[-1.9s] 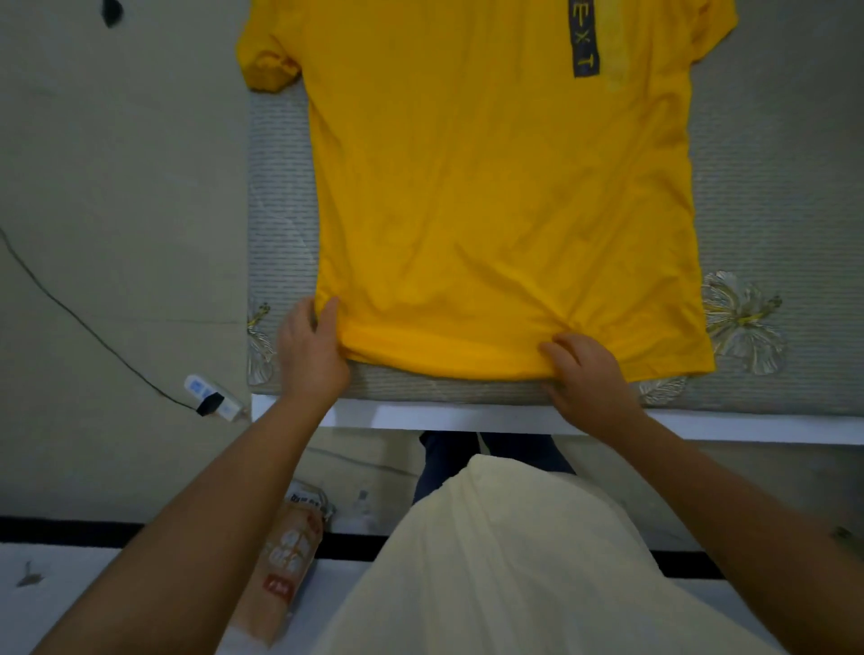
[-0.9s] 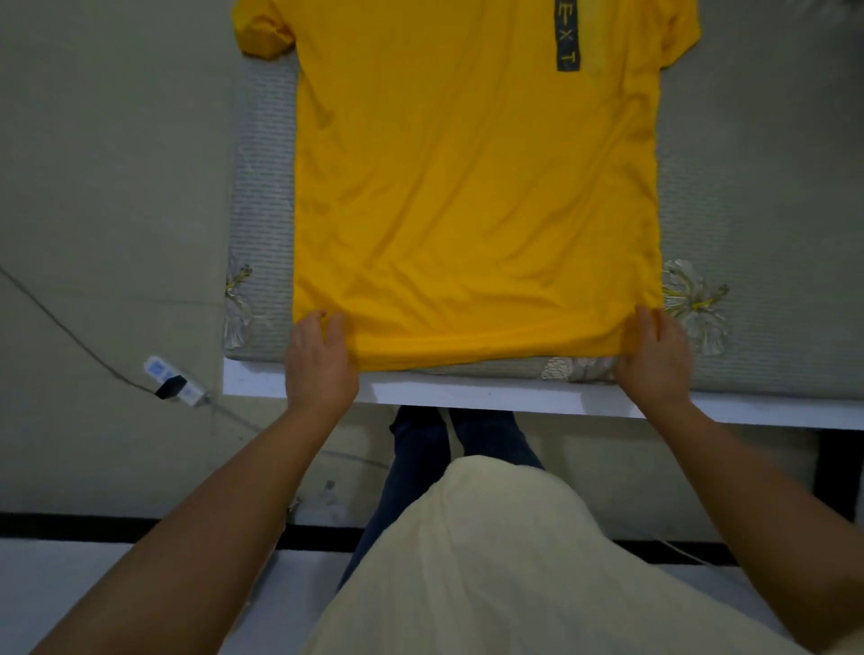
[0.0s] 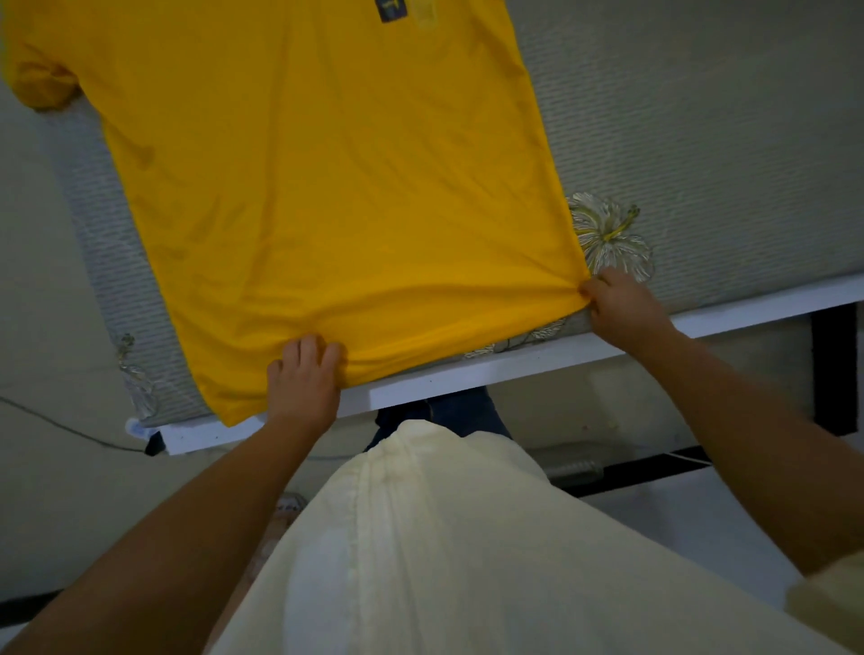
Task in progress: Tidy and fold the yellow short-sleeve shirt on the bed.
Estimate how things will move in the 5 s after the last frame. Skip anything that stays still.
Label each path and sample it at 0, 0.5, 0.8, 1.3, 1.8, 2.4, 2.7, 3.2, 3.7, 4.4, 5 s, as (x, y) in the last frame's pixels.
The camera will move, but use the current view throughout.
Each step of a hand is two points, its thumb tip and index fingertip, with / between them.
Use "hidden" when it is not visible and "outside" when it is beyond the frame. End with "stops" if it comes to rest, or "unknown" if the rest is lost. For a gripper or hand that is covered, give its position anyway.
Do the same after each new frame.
yellow short-sleeve shirt: (331, 115) (337, 119) (327, 123) (327, 123) (297, 119) (301, 106) (296, 101) (301, 112) (302, 114) (282, 77) (296, 111)
left hand: (321, 404)/(319, 369) (293, 436)/(318, 400) (334, 337)/(329, 329) (289, 61)/(286, 36) (305, 9)/outside (309, 14)/(274, 10) (307, 4)/(273, 3) (308, 13)/(276, 7) (305, 9)/outside stops
right hand: (598, 301)/(589, 292) (613, 314)/(596, 306) (571, 246)/(570, 244) outside outside outside outside outside outside outside outside

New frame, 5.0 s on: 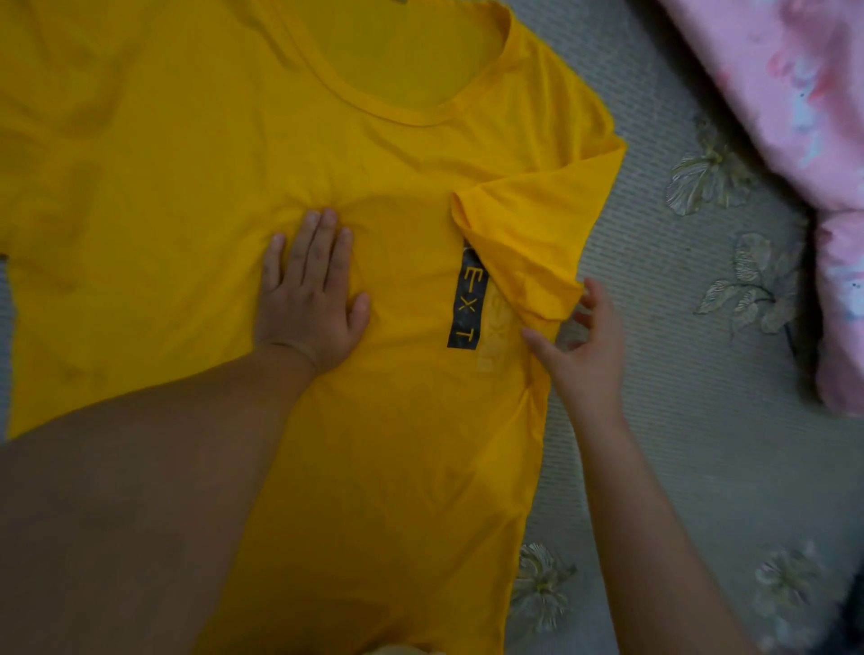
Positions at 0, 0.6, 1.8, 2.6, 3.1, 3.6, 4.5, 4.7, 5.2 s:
yellow short-sleeve shirt: (304, 331) (308, 337) (294, 324) (292, 337) (330, 345) (344, 348) (345, 343) (342, 347) (340, 333)
left hand: (369, 288)/(337, 225) (370, 294)/(337, 228) (365, 286)/(335, 239) (368, 290)/(339, 236) (397, 251)/(367, 231) (428, 232)/(433, 254) (423, 213)/(402, 157) (445, 184)/(431, 168) (346, 180)/(321, 180)
right hand: (526, 325)/(581, 282) (503, 351)/(506, 327) (495, 195)/(488, 171) (550, 220)/(584, 173) (541, 327)/(561, 297) (545, 332)/(555, 300) (556, 339)/(561, 307) (551, 340)/(558, 304) (552, 335)/(568, 294)

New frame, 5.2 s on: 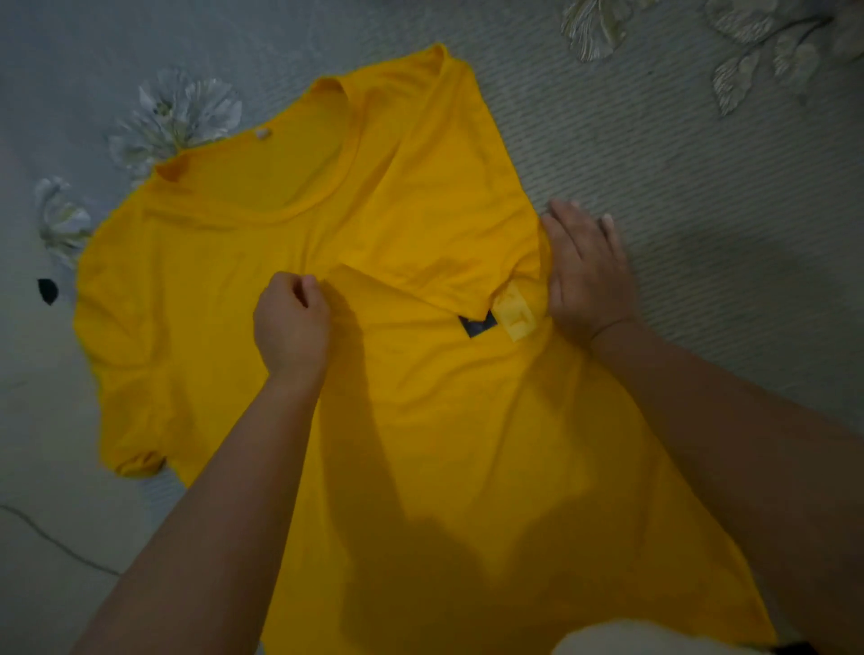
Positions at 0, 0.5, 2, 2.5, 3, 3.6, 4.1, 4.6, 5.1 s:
yellow short-sleeve shirt: (391, 385) (368, 436) (328, 457) (324, 439) (297, 437) (295, 447) (352, 434) (379, 484) (394, 515)
left hand: (298, 277)/(291, 289) (226, 451)/(178, 417) (186, 484)/(184, 464) (189, 485)/(190, 460) (209, 451)/(195, 472) (163, 487)/(181, 495) (227, 551)/(197, 519) outside outside
right hand: (556, 262)/(549, 216) (427, 347)/(429, 288) (179, 369)/(157, 325) (360, 319)/(357, 302) (142, 271)/(113, 218) (198, 346)/(179, 300) (466, 494)/(468, 427) outside/(640, 644) (745, 649)/(715, 623)

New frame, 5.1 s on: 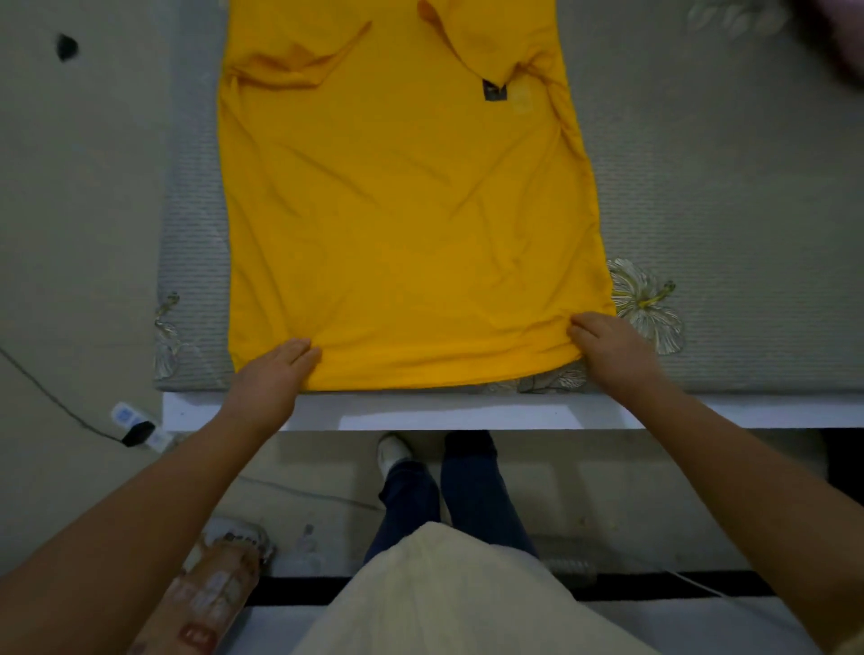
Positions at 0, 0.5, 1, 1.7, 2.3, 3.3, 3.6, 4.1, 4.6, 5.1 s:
yellow short-sleeve shirt: (405, 135) (420, 272) (421, 229) (435, 209) (429, 205) (428, 206) (421, 197) (424, 201) (424, 200) (419, 208)
left hand: (279, 373)/(311, 332) (226, 384)/(245, 377) (286, 314)/(284, 287) (254, 253)/(236, 222) (276, 206)/(281, 203) (257, 225)/(269, 218) (247, 219)/(261, 214) (318, 240)/(297, 236) (305, 250)/(294, 263) (262, 308)/(254, 287)
right hand: (595, 355)/(581, 339) (603, 395)/(597, 395) (597, 237)/(589, 236) (344, 210)/(344, 201) (313, 229)/(329, 221) (303, 215)/(314, 211) (349, 304)/(344, 292) (381, 172)/(379, 169) (420, 164)/(425, 167) (561, 272)/(555, 238)

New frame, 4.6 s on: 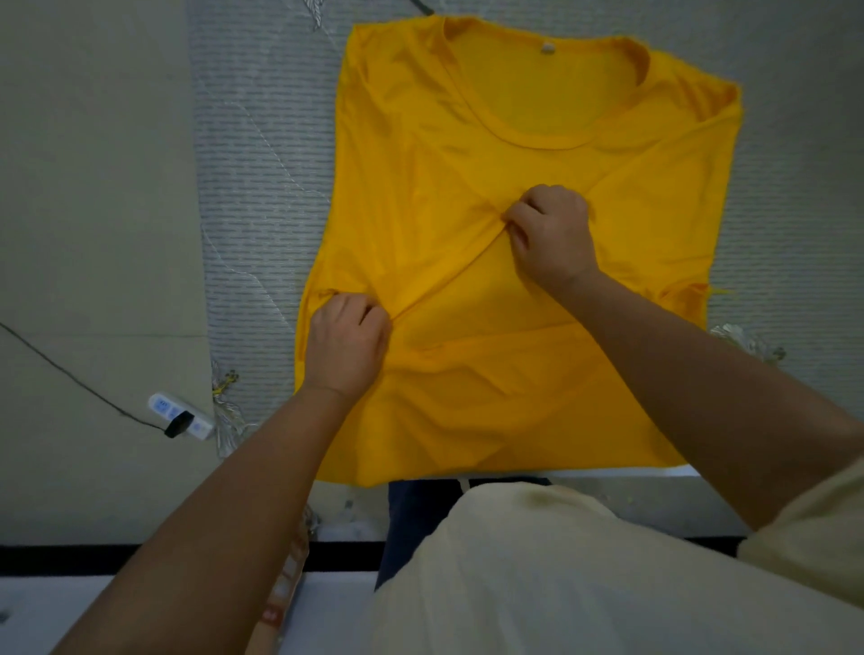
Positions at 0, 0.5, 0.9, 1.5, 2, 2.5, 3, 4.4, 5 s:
yellow short-sleeve shirt: (520, 270) (528, 289) (549, 296) (606, 224) (554, 179) (580, 148) (665, 203) (391, 154) (662, 287)
left hand: (382, 333)/(368, 344) (340, 403)/(323, 366) (356, 367)/(342, 350) (341, 81)/(321, 91) (414, 59)/(406, 7) (754, 126)/(758, 119) (661, 93)/(659, 73) (300, 130)/(325, 115) (615, 108)/(636, 87)
right hand: (514, 220)/(514, 214) (671, 354)/(665, 309) (683, 332)/(680, 302) (838, 132)/(850, 126) (748, 101)/(766, 82) (673, 314)/(681, 320) (682, 309)/(694, 316) (324, 290)/(333, 290) (707, 427)/(741, 360)

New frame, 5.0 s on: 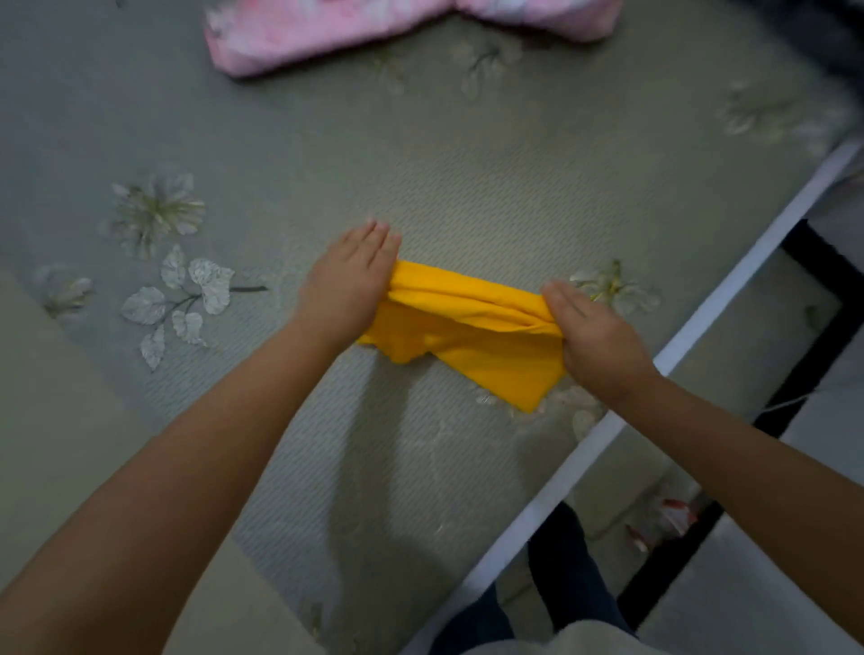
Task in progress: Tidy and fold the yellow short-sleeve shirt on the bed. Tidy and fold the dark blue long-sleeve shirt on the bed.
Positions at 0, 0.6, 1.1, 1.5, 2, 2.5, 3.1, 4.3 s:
yellow short-sleeve shirt: (466, 324) outside outside outside outside outside outside hidden
left hand: (373, 270)/(378, 247) outside outside outside outside outside (650, 14)/outside outside
right hand: (589, 350)/(562, 304) outside outside outside outside outside outside outside

